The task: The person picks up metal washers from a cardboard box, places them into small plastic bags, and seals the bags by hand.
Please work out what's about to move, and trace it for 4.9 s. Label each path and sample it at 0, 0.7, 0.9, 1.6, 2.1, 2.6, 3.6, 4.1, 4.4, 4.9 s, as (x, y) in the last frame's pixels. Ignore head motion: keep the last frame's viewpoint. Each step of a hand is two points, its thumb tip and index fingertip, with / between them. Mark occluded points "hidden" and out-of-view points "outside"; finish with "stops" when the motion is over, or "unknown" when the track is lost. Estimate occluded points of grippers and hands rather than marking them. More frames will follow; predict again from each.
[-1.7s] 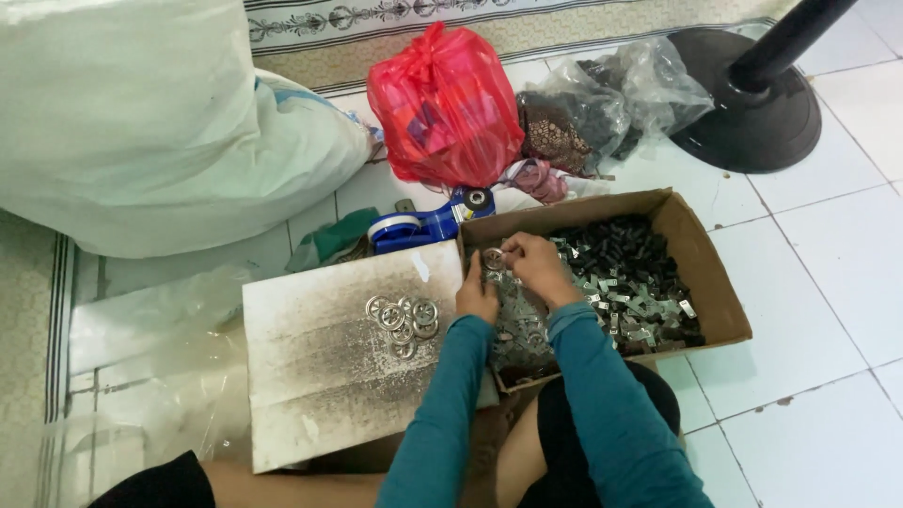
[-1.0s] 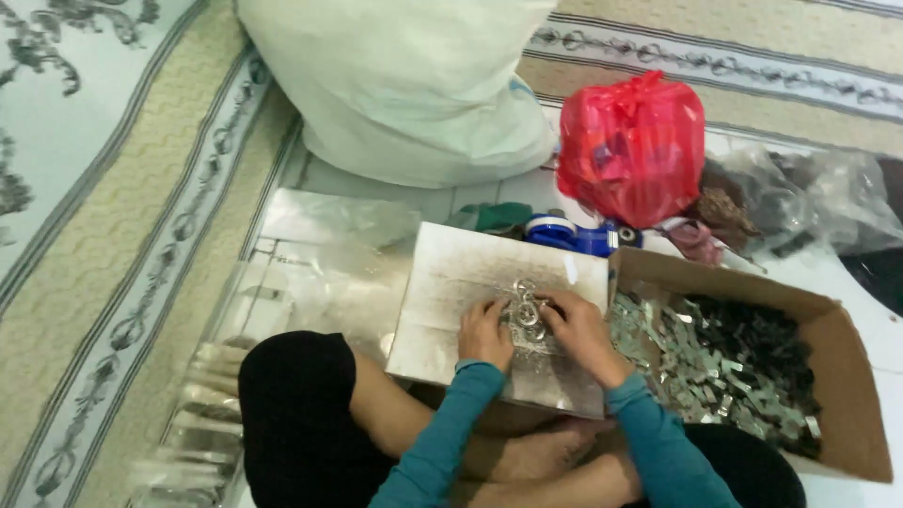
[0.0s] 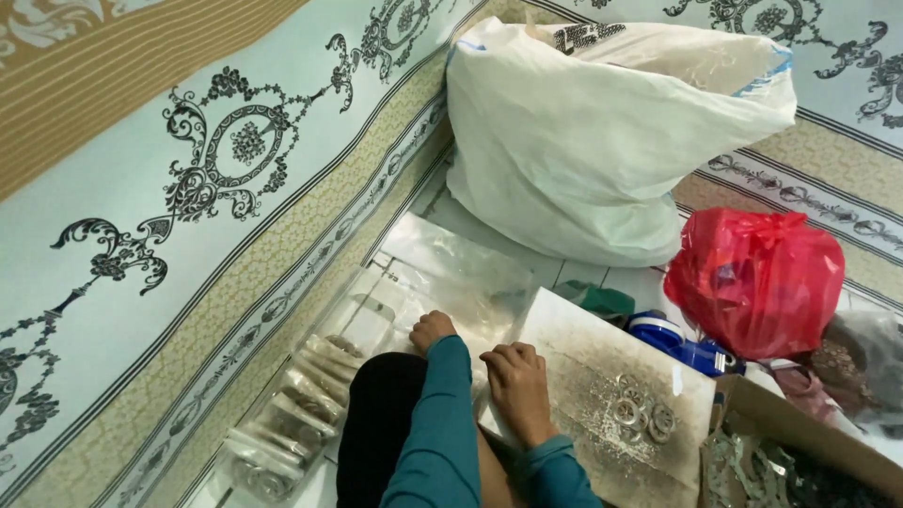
small clear plastic bag: hidden (489, 322) (509, 332) (689, 434) (674, 464) (669, 446) (657, 452) (733, 438) (634, 453) (803, 447)
round metal washer: hidden hidden hidden hidden hidden hidden hidden (677, 418) (719, 402) hidden
left hand: (436, 323)/(436, 323) (475, 312)/(472, 310) (504, 323)/(503, 314) (653, 420)/(660, 391) (676, 429)/(669, 398) (626, 418)/(650, 419) (643, 407)/(654, 376) (704, 414)/(717, 369) (628, 414)/(643, 382) (765, 452)/(779, 391)
right hand: (488, 364)/(483, 356) (522, 367)/(516, 353) (569, 368)/(583, 333) (732, 416)/(725, 418) (666, 439)/(669, 441) (700, 415)/(699, 415) (718, 404)/(717, 385) (674, 425)/(683, 415) (737, 408)/(732, 395) (679, 399)/(677, 376)

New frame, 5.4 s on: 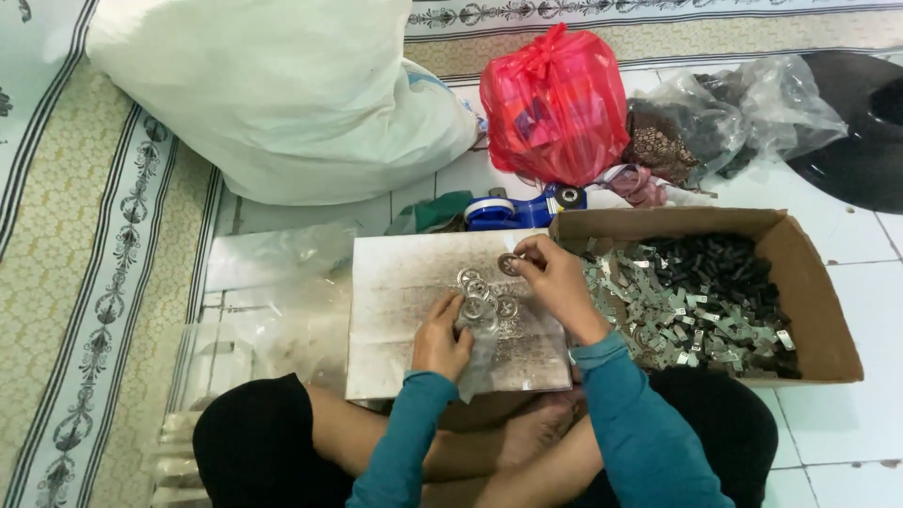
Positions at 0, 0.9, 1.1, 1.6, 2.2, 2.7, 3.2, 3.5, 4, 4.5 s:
small clear plastic bag: (478, 347) (448, 306) (478, 320) (449, 310) (470, 319) (444, 316) (459, 313) (463, 324) (439, 314) (448, 302)
round metal washer: hidden (495, 292) (506, 265) hidden hidden hidden hidden hidden hidden hidden
round metal washer: hidden hidden hidden hidden hidden (472, 274) (484, 253) (443, 278) hidden hidden
round metal washer: hidden hidden hidden hidden hidden hidden hidden hidden (501, 287) (495, 233)
left hand: (465, 329)/(462, 295) (421, 316)/(416, 265) (460, 317)/(457, 280) (425, 315)/(413, 266) (455, 316)/(448, 275) (410, 333)/(395, 274) (440, 316)/(432, 273) (442, 309)/(427, 268) (396, 306)/(411, 266) (428, 302)/(425, 261)
right hand: (514, 266)/(516, 253) (492, 293)/(495, 285) (511, 265)/(513, 260) (484, 277)/(488, 264) (497, 257)/(497, 250) (476, 281)/(476, 259) (490, 253)/(492, 244) (451, 281)/(452, 268) (500, 285)/(500, 268) (507, 238)/(509, 226)

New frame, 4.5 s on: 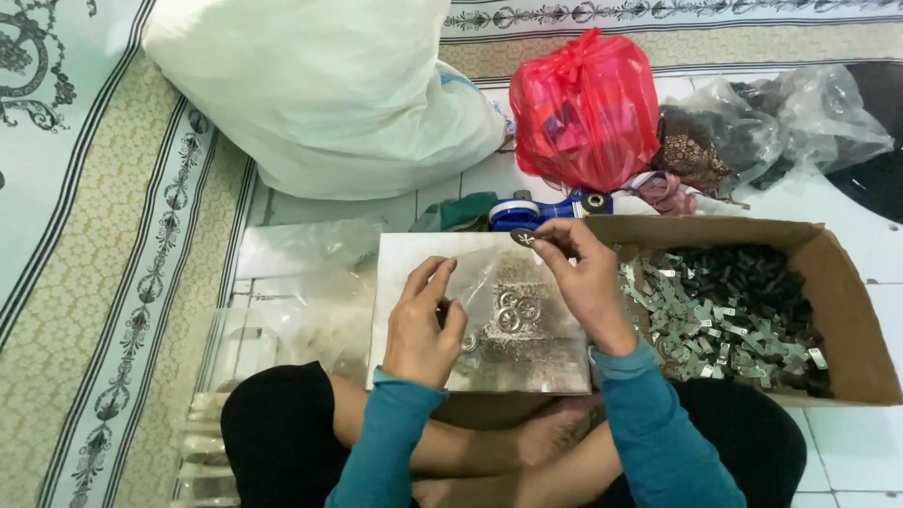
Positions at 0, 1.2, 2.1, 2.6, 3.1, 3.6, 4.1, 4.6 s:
small clear plastic bag: (473, 303) (493, 299) (480, 296) (477, 286) (472, 263) (456, 259) (451, 268) (460, 230)
round metal washer: hidden hidden (515, 304) (482, 253) hidden hidden hidden hidden
round metal washer: hidden hidden hidden (500, 304) (511, 295) (501, 229) hidden hidden
left hand: (453, 302)/(451, 261) (478, 315)/(472, 271) (452, 294)/(443, 246) (451, 288)/(439, 239) (450, 270)/(439, 216) (437, 262)/(427, 215) (426, 262)/(415, 213) (373, 265)/(365, 236)
right hand: (535, 243)/(537, 231) (544, 256)/(545, 247) (513, 322)/(527, 302) (491, 256)/(501, 241) (506, 306)/(512, 283) (514, 227)/(523, 213) (438, 310)/(456, 220) (451, 233)/(449, 223)

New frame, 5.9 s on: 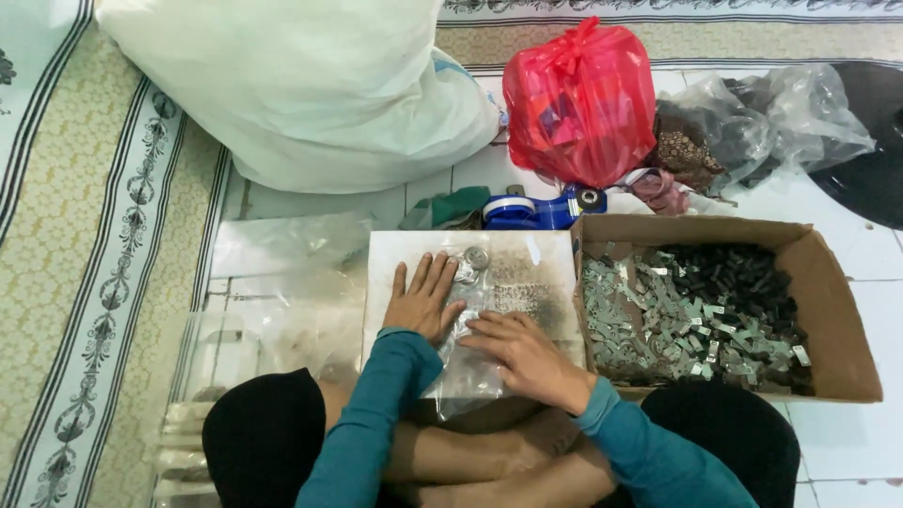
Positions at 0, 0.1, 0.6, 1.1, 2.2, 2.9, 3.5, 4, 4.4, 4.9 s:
small clear plastic bag: (467, 327) (468, 327) (470, 315) (483, 205) (494, 287) (498, 284) (498, 272) stops
left hand: (465, 304)/(456, 263) (466, 303)/(457, 260) (462, 319)/(473, 301) (450, 225)/(452, 216) (479, 314)/(456, 279) (490, 317)/(490, 313) (482, 275)/(474, 276) (486, 312)/(486, 295) (477, 287)/(476, 285) (480, 296)/(476, 286)
right hand: (484, 362)/(462, 342) (488, 365)/(462, 334) (506, 351)/(475, 345) (507, 180)/(493, 173) (508, 302)/(521, 275) (509, 326)/(506, 310) (513, 274)/(513, 269) (510, 312)/(512, 292) (507, 294)/(513, 285) (512, 283)/(510, 279)

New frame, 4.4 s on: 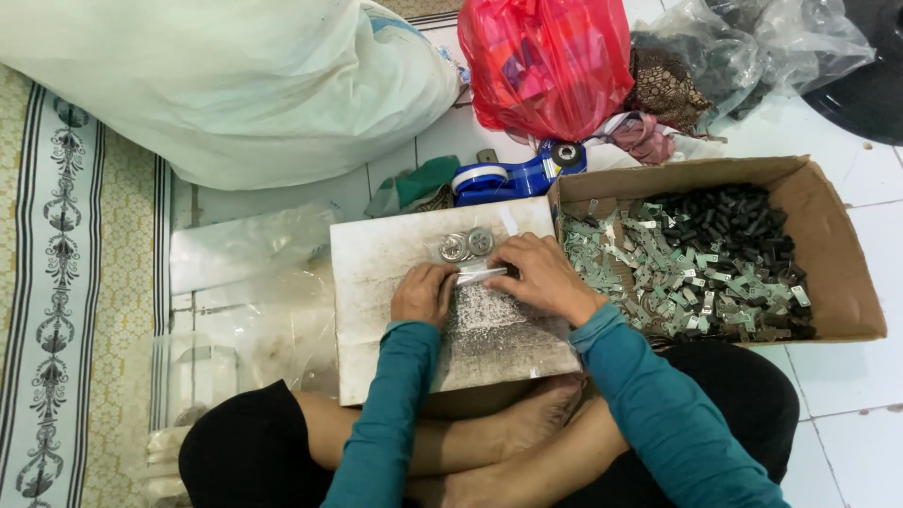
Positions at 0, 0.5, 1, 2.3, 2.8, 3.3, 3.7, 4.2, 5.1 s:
small clear plastic bag: (470, 257) (468, 256) (474, 261) (473, 254) (475, 255) (475, 251) (475, 253) (473, 257) (451, 264)
strip of clear tape: hidden hidden hidden hidden (532, 162) (557, 158) (552, 168) (559, 157) (460, 255)
right hand: (486, 283)/(492, 271) (490, 270)/(488, 264) (496, 265)/(504, 267) (533, 167)/(535, 163) (538, 163)/(533, 161) (566, 145)/(568, 121) (569, 161)/(565, 136) (568, 142)/(581, 107) (480, 254)/(427, 221)

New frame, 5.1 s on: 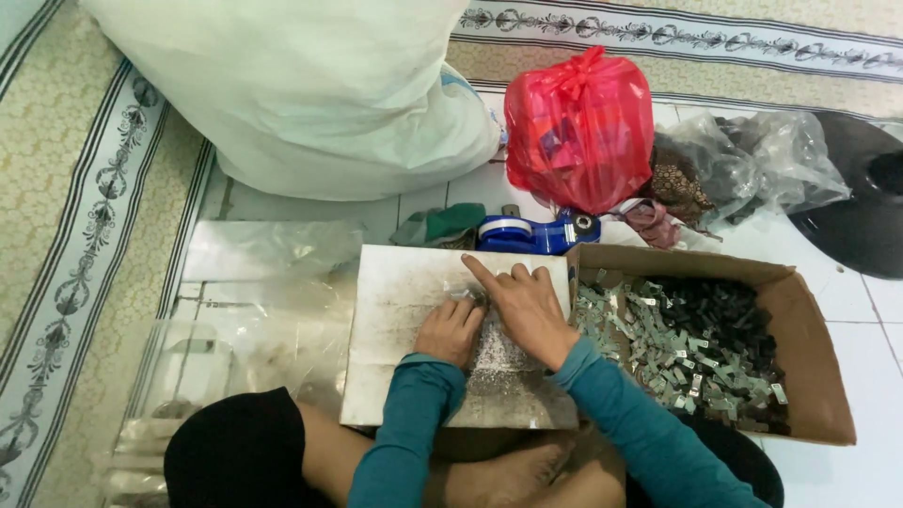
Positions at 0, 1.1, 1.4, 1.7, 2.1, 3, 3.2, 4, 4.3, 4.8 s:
small clear plastic bag: (480, 301) (354, 326) (184, 362) (165, 389) (167, 401) (179, 399) (179, 399) (179, 399) (179, 399) hidden
green cloth: (442, 224) (442, 224) (442, 224) (442, 224) (442, 224) (441, 223) (439, 224) (441, 305) (512, 309) (485, 282)
left hand: (479, 316)/(475, 320) (345, 322)/(346, 315) (162, 404)/(156, 378) (168, 430)/(166, 406) (170, 426)/(165, 407) (435, 338)/(451, 320) (433, 339)/(450, 321) (425, 299)/(453, 298) (467, 295)/(473, 284) (496, 297)/(473, 263)
right hand: (504, 297)/(465, 257) (355, 338)/(350, 327) (198, 351)/(201, 341) (174, 381)/(181, 371) (168, 388)/(166, 385) (414, 231)/(422, 235) (404, 217)/(432, 238) (448, 331)/(453, 328) (535, 295)/(528, 255) (540, 319)/(510, 294)

